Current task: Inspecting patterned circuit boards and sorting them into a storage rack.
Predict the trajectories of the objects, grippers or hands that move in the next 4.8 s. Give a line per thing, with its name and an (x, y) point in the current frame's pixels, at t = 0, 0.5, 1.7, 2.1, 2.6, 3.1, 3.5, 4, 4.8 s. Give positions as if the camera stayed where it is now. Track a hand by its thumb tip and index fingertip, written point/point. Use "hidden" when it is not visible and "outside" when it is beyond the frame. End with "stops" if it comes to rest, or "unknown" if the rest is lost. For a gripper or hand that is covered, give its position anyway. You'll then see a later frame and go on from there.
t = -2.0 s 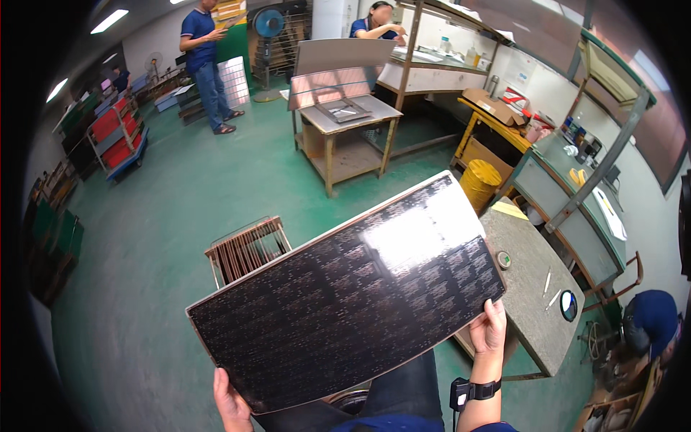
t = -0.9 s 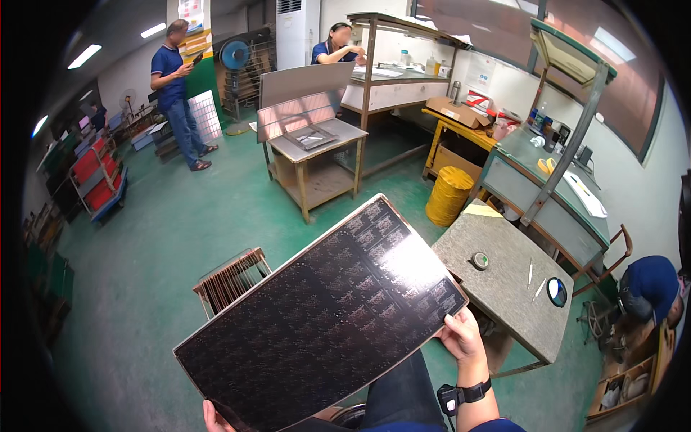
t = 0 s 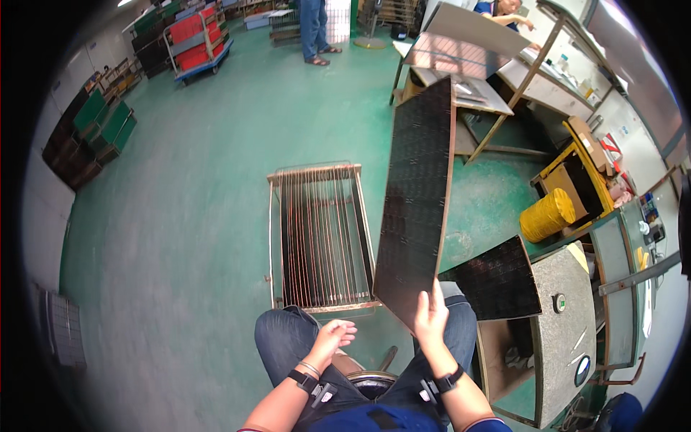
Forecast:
black patterned circuit board: (416, 205) (369, 219) (355, 217) (351, 217) (365, 219) (357, 222) (359, 215) (357, 229) (367, 227)
left hand: (345, 326)/(352, 326) (330, 334)/(337, 333) (249, 366)/(249, 362) (248, 365)/(248, 361) (250, 365)/(249, 359) (251, 366)/(252, 362) (252, 367)/(253, 364) (252, 368)/(253, 364) (262, 361)/(263, 357)
right hand: (422, 293)/(430, 274) (388, 272)/(390, 256) (368, 265)/(371, 249) (361, 264)/(364, 245) (378, 264)/(380, 246) (369, 264)/(371, 247) (378, 265)/(378, 246) (367, 268)/(367, 253) (373, 284)/(374, 277)

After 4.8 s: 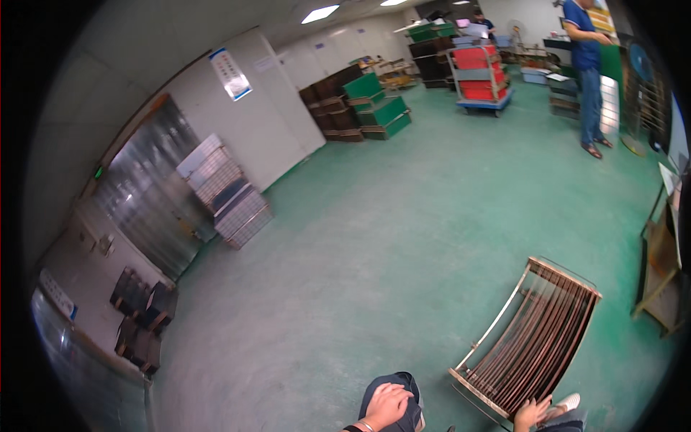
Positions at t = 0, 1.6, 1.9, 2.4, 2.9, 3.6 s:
black patterned circuit board: hidden (563, 366) (560, 375) (583, 392) (547, 425) outside
left hand: (408, 398)/(411, 396) (461, 424)/(478, 404) outside/(452, 413) (405, 413)/(444, 401) (389, 383)/(401, 374) (360, 362)/(373, 352)
right hand: (529, 405)/(535, 400) outside outside outside unknown

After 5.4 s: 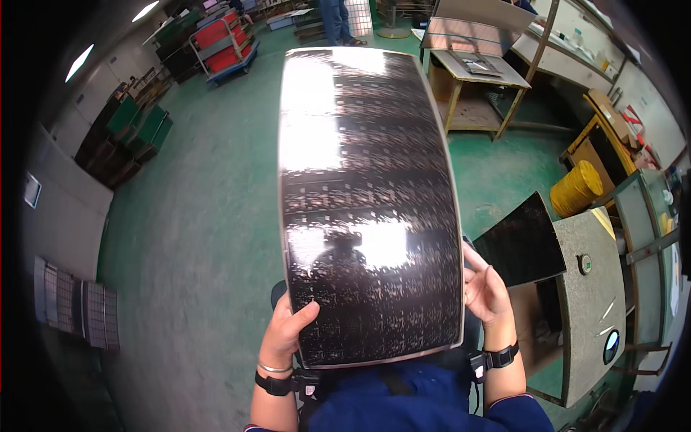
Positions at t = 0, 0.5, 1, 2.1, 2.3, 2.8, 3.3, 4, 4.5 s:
black patterned circuit board: (370, 205) (433, 171) (436, 229) (401, 251) (397, 248) (402, 248) (397, 248) (384, 268) (386, 268)
left hand: (312, 301)/(319, 280) (319, 294)/(332, 272) (304, 288)/(310, 280) (254, 290)/(261, 281) (246, 293)/(252, 284) (230, 300)/(231, 292) (219, 298)/(224, 293) stops
right hand: (493, 263)/(464, 241) (461, 266)/(459, 235) (526, 273)/(523, 253) (551, 276)/(552, 255) (540, 280)/(543, 253) (517, 296)/(521, 260) (537, 285)/(520, 252) (520, 285)/(514, 264) (522, 284)/(516, 264)

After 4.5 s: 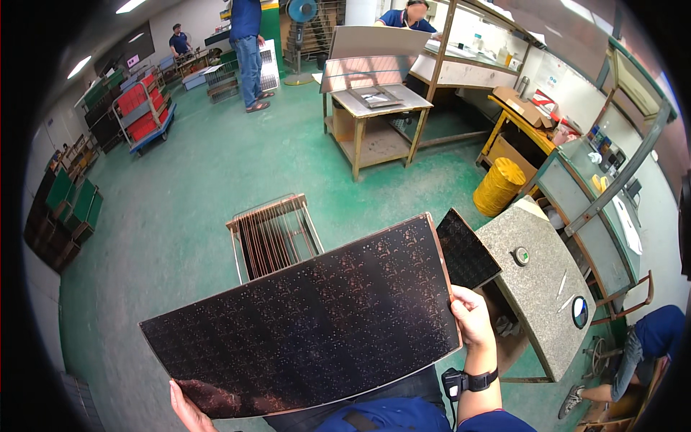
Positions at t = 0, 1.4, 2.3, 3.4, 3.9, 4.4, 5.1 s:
black patterned circuit board: (313, 326) (336, 319) (361, 333) (326, 316) (328, 317) (326, 319) (311, 312)
left hand: (172, 381)/(179, 375) (217, 379)/(217, 366) (228, 368)/(234, 347) (221, 362)/(225, 339) (224, 362)/(228, 340) (226, 371)/(219, 355) (188, 379)/(186, 373)
right hand: (451, 304)/(442, 286) (475, 282)/(471, 272) (496, 289)/(486, 277) (460, 282)/(449, 272) (460, 282)/(449, 273) (457, 284)/(449, 274) (441, 320)/(434, 291)

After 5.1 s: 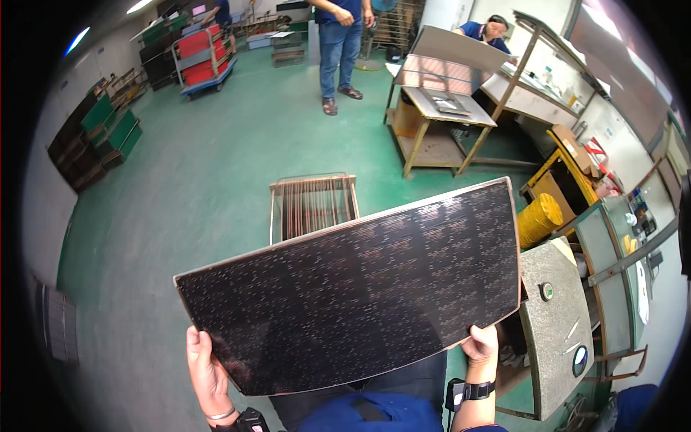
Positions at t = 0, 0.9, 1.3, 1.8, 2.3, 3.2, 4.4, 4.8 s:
black patterned circuit board: (360, 292) (373, 275) (405, 200) (419, 205) (363, 220) (354, 221) stops
left hand: (203, 332)/(202, 324) (188, 338)/(201, 333) (255, 312)/(263, 316) (307, 324)/(312, 319) (252, 317)/(256, 312) (255, 322)/(259, 318) stops
right hand: (472, 330)/(471, 300) (448, 347)/(444, 328) (386, 357)/(384, 345) (418, 291)/(425, 267) (371, 274)/(374, 253) (368, 260)/(371, 237) (360, 271)/(364, 247) (367, 269)/(371, 245)

